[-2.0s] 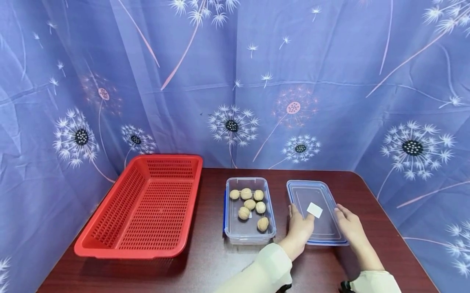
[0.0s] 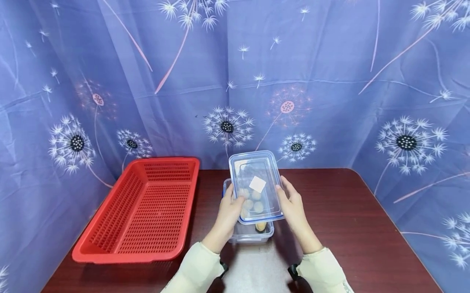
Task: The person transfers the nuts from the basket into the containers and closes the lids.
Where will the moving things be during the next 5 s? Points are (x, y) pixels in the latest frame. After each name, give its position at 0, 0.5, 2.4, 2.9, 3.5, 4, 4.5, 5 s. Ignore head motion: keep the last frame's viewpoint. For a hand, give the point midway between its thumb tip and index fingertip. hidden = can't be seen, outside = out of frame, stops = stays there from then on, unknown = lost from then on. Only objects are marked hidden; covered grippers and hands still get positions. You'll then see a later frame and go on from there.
clear plastic lid with blue rim: (256, 186) (252, 180) (254, 188) (251, 197) (248, 202) stops
left hand: (240, 189) (231, 186) (225, 182) (228, 193) (228, 198) (228, 199) (227, 202) (224, 205)

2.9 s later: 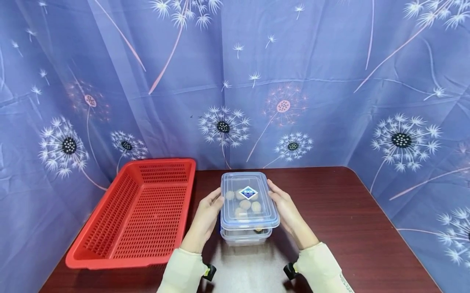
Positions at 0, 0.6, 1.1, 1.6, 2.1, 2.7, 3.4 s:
left hand: (225, 193) (225, 199) (226, 200) (224, 203) (221, 205) (227, 206) (226, 207)
right hand: (270, 186) (265, 190) (265, 192) (267, 195) (269, 200) stops

